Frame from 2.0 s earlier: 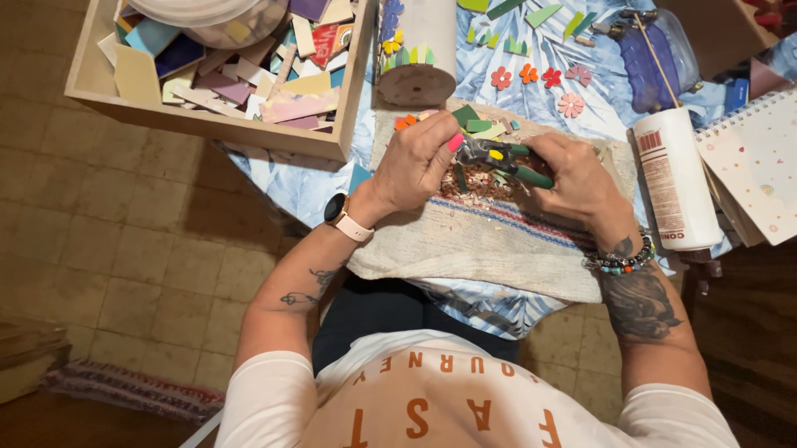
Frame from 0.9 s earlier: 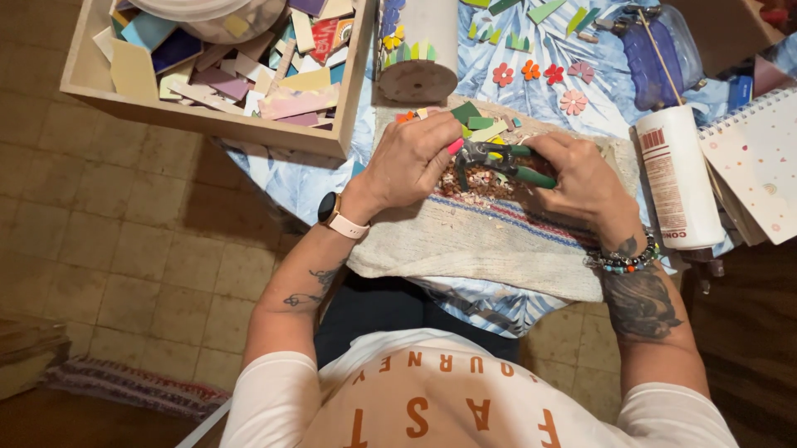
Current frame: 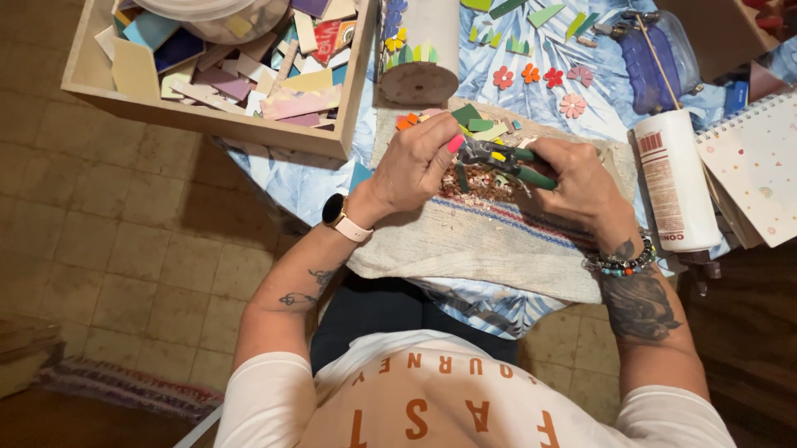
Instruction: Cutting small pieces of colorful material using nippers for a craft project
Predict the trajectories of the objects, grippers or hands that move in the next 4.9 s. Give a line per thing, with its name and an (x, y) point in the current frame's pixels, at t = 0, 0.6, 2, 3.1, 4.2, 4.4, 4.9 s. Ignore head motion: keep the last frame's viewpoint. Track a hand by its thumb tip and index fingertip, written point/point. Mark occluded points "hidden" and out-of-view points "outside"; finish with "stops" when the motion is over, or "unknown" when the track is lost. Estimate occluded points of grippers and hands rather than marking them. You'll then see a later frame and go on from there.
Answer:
left hand: (457, 140)/(461, 148) (456, 146)/(470, 143) (455, 152)/(468, 152) (451, 159)/(456, 164) (454, 146)/(463, 149) (453, 147)/(464, 150) (452, 150)/(471, 147)

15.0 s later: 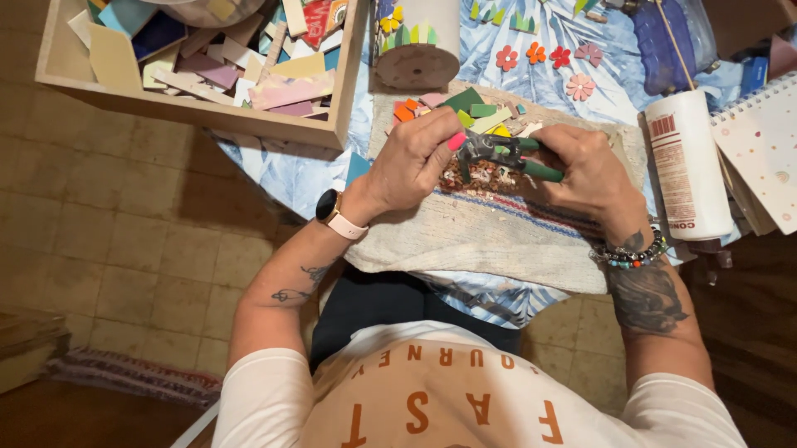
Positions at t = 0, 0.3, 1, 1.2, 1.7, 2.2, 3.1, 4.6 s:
green-handled tile nippers: (509, 152) (508, 154) (508, 155) (509, 150) (508, 149) (508, 149) (510, 153) (523, 130)
right hand: (530, 165)/(530, 149) (526, 173)/(526, 146) (522, 174)/(522, 149) (525, 174)/(530, 148) (528, 170)/(532, 148) (523, 172)/(527, 144) (524, 171)/(531, 150) (539, 159)/(538, 129)

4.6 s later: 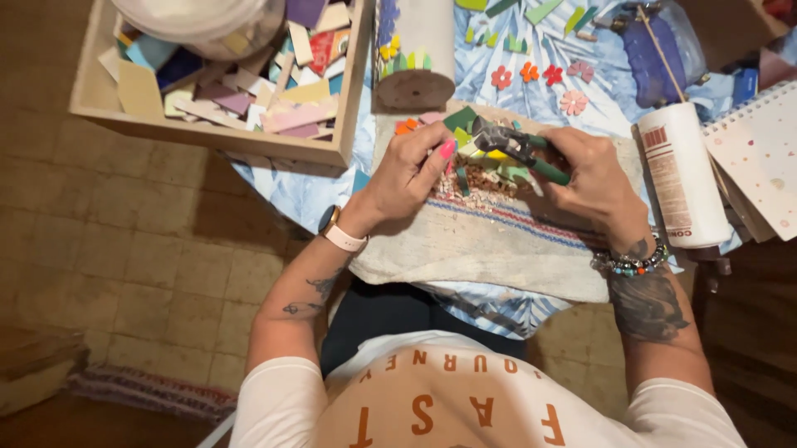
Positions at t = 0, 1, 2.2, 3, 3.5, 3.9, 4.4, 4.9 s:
green-handled tile nippers: (518, 146) (502, 214) (511, 190) stops
small teal tile piece: hidden (457, 141) hidden (553, 24) (548, 27) stops
left hand: (450, 147)/(456, 156) (452, 156)/(459, 153) (455, 169)/(480, 144) (456, 162)/(476, 143) stops
right hand: (534, 172)/(532, 145) (501, 252)/(525, 181) (555, 37)/(558, 33) (560, 38)/(562, 29) (558, 38)/(563, 29) (554, 40)/(558, 29) stops

